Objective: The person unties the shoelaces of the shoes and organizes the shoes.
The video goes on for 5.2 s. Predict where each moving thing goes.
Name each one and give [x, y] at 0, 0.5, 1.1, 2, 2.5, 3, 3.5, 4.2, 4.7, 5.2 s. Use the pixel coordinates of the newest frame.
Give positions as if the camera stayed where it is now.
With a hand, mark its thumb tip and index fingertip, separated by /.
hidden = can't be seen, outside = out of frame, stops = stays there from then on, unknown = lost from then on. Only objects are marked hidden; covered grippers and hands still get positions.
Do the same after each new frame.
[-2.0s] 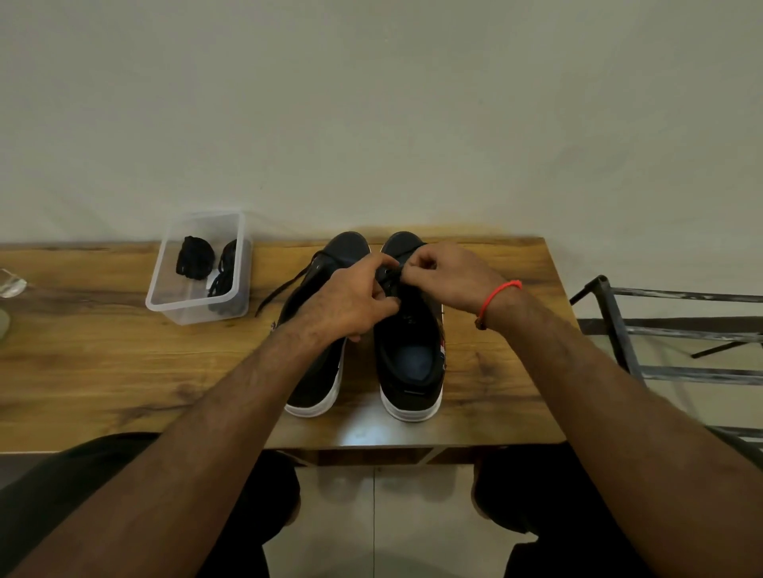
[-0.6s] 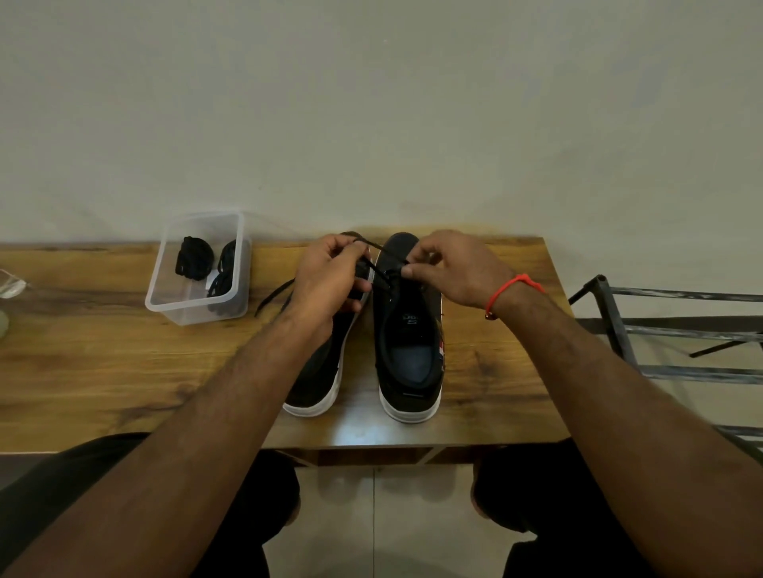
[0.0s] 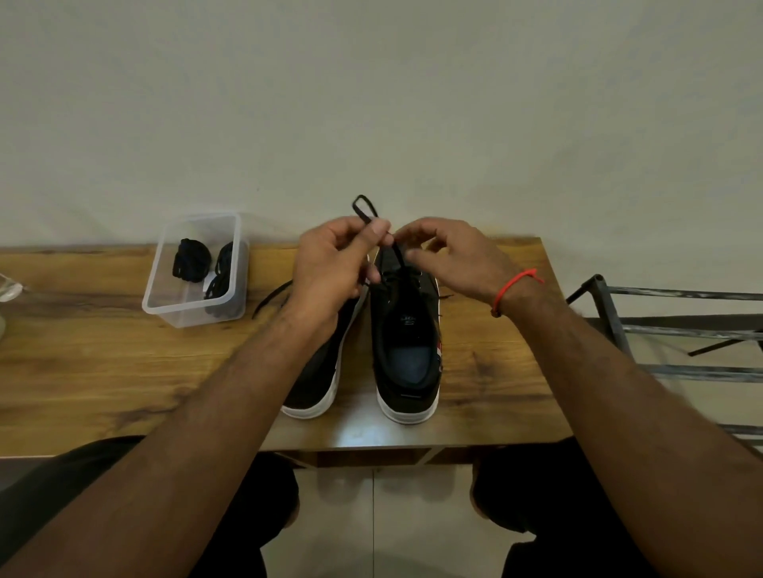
black shoelace: [379, 226] [403, 239] [391, 277] [389, 276] [437, 266] [390, 277] [402, 278] [402, 278] [402, 278] [398, 270]
left hand: [380, 223]/[383, 232] [407, 257]/[415, 263] [401, 297]/[390, 260] [385, 301]/[376, 257] [384, 303]/[372, 261] [386, 301]/[372, 260] [385, 301]/[373, 261] [370, 289]/[374, 256] [382, 287]/[380, 254] [388, 253]/[394, 247]
right hand: [404, 250]/[393, 242] [407, 230]/[401, 226] [401, 288]/[400, 278] [396, 283]/[391, 266] [477, 230]/[483, 227] [397, 287]/[405, 286] [422, 275]/[425, 261] [427, 283]/[430, 260] [435, 298]/[425, 273] [404, 286]/[405, 273]

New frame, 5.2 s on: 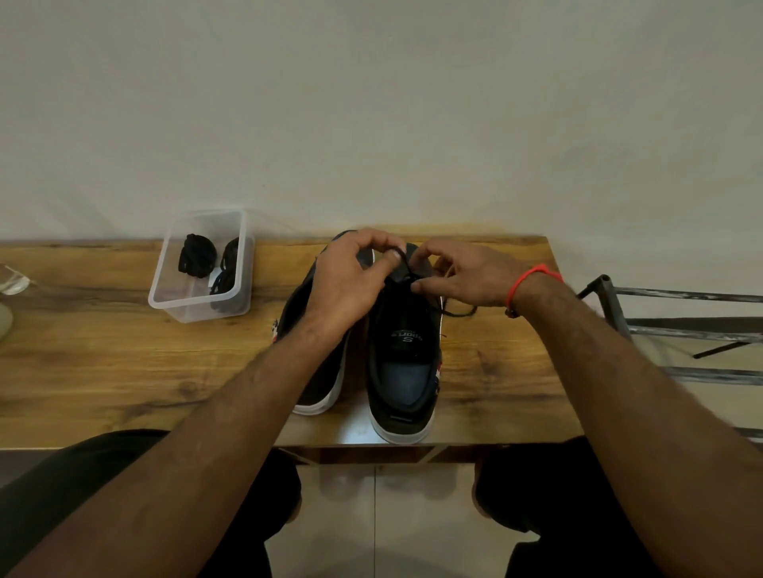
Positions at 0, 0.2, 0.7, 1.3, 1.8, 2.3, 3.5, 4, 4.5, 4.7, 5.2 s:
black shoelace: [405, 267] [397, 257] [394, 229] [416, 229] [355, 242] [402, 282] [394, 284] [385, 272] [394, 238] [408, 230] [419, 228]
left hand: [395, 250]/[400, 244] [379, 240]/[383, 239] [397, 242]/[402, 251] [426, 257]/[422, 258] [307, 196]/[288, 187] [388, 282]/[386, 281] [381, 277]/[385, 269] [379, 274]/[389, 266] [390, 217]/[398, 207] [391, 218]/[394, 216] [385, 207]/[394, 204]
right hand: [410, 283]/[411, 270] [404, 271]/[410, 276] [411, 224]/[409, 230] [423, 199]/[415, 206] [439, 260]/[424, 255] [422, 281]/[423, 278] [396, 290]/[403, 276] [386, 279]/[391, 281] [387, 276]/[391, 257] [392, 261]/[400, 261] [435, 218]/[468, 160]

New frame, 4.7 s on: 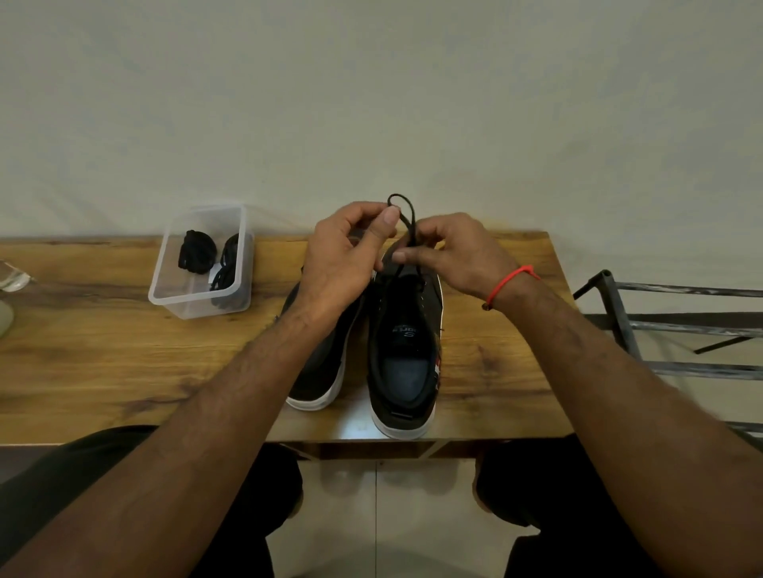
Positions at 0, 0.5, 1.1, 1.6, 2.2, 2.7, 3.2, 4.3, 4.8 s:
black shoelace: [409, 224] [420, 222] [437, 196] [461, 273] [404, 262] [410, 229] [394, 221] [339, 245] [386, 270]
left hand: [391, 213]/[394, 211] [385, 201]/[395, 198] [370, 198]/[386, 191] [399, 278]/[409, 265] [398, 257]/[406, 256] [416, 255]/[403, 236] [371, 212]/[376, 202] [310, 200]/[294, 204] [397, 282]/[383, 252]
right hand: [393, 256]/[401, 256] [436, 213]/[469, 154] [462, 163]/[458, 170] [462, 202]/[478, 217] [413, 264]/[407, 254] [414, 201]/[410, 209] [403, 247]/[402, 254] [405, 264]/[403, 268] [409, 267]/[415, 280]

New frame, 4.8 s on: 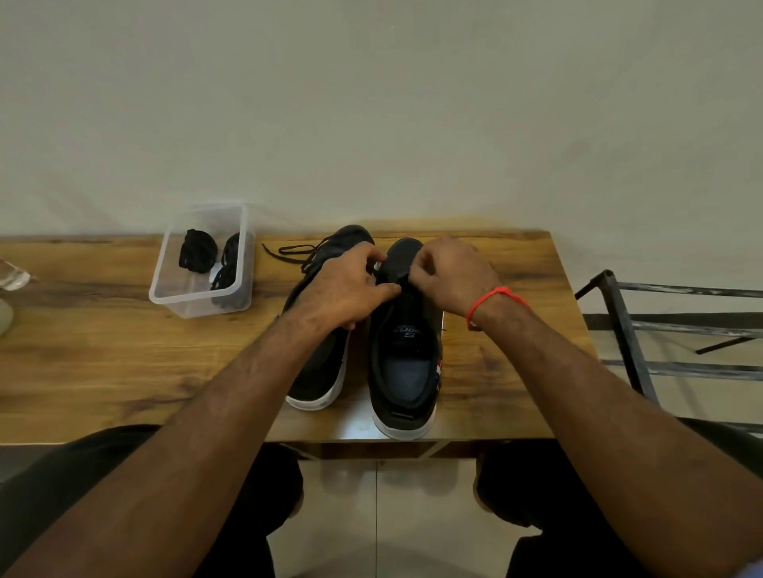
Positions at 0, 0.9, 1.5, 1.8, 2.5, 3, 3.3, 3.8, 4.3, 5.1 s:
black shoelace: [387, 269] [398, 256] [442, 231] [395, 233] [400, 233] [377, 243] [393, 261] [434, 265] [402, 272] [404, 238]
left hand: [399, 282]/[385, 251] [392, 228]/[394, 239] [413, 263]/[418, 256] [392, 210]/[399, 203] [390, 211]/[404, 197] [368, 224]/[367, 185] [403, 275]/[393, 246] [383, 276]/[395, 259] [398, 284]/[390, 266] [426, 261]/[421, 258]
right hand: [411, 267]/[417, 279] [415, 275]/[417, 281] [438, 214]/[424, 228] [397, 273]/[399, 283] [400, 268]/[384, 270] [430, 234]/[419, 229] [403, 282]/[413, 270] [455, 280]/[458, 286] [425, 269]/[413, 266] [402, 221]/[397, 209]

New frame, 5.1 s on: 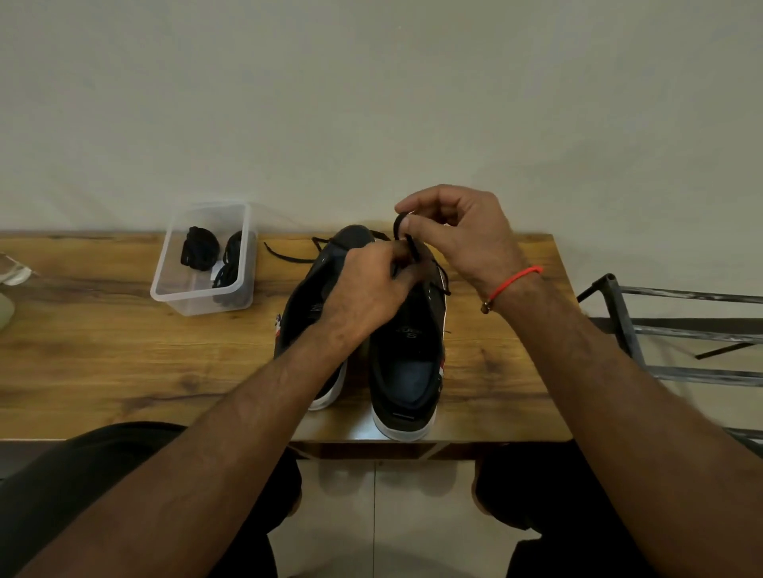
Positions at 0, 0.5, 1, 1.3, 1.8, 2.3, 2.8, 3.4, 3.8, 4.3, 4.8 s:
black shoelace: [408, 238] [410, 212] [460, 168] [468, 166] [471, 169] [426, 167] [493, 122] [401, 152] [450, 194] [466, 251] [483, 197]
left hand: [430, 262]/[425, 259] [402, 161]/[416, 159] [433, 250]/[435, 250] [423, 254]/[434, 235] [398, 185]/[423, 196] [438, 169]/[459, 164] [427, 259]/[441, 275] [352, 79]/[397, 105] [368, 141]/[387, 167] [412, 203]/[412, 225] [411, 177]/[444, 202]
right hand: [407, 221]/[401, 209] [393, 251]/[379, 249] [470, 150]/[444, 152] [479, 147]/[449, 145] [499, 138]/[472, 130] [401, 221]/[387, 215] [498, 97]/[474, 99] [419, 169]/[407, 201] [470, 188]/[492, 235] [424, 199]/[398, 207] [501, 144]/[486, 153]

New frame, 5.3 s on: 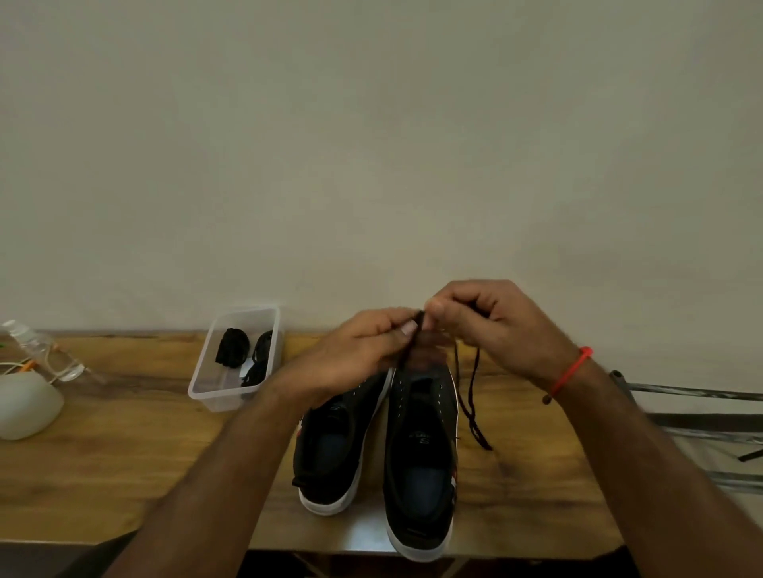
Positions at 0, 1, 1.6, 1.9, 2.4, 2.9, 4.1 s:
black shoelace: [459, 352] [420, 321] [427, 348] [401, 325] [414, 343] [423, 347] [410, 328]
left hand: [410, 328]/[440, 326] [409, 288]/[446, 289] [428, 331]/[452, 358] [398, 299]/[422, 295] [419, 317]/[439, 351] [425, 317]/[445, 351] [409, 290]/[418, 328]
right hand: [434, 307]/[427, 327] [428, 321]/[424, 335] [441, 308]/[435, 312] [406, 353]/[412, 363] [435, 313]/[425, 317] [438, 308]/[433, 319] [433, 310]/[425, 318]

